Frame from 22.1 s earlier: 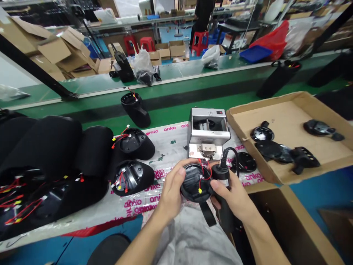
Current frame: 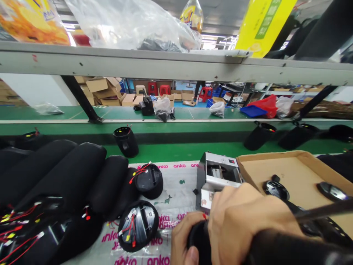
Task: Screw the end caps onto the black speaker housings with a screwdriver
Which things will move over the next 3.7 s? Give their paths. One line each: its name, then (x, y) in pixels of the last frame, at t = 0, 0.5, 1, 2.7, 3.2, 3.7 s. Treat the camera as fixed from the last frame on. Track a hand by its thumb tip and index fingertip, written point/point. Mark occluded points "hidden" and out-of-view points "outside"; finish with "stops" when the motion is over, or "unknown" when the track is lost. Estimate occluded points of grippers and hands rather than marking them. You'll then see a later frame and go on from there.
black electric screwdriver: hidden hidden outside (300, 243) hidden hidden

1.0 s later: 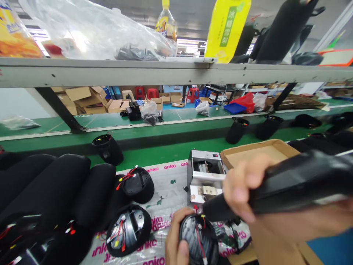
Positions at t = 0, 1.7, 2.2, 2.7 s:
black electric screwdriver: (276, 188) (240, 207) hidden hidden
left hand: (180, 238)/(190, 214) (180, 227)/(193, 212) (184, 228)/(190, 209) (180, 230)/(184, 210)

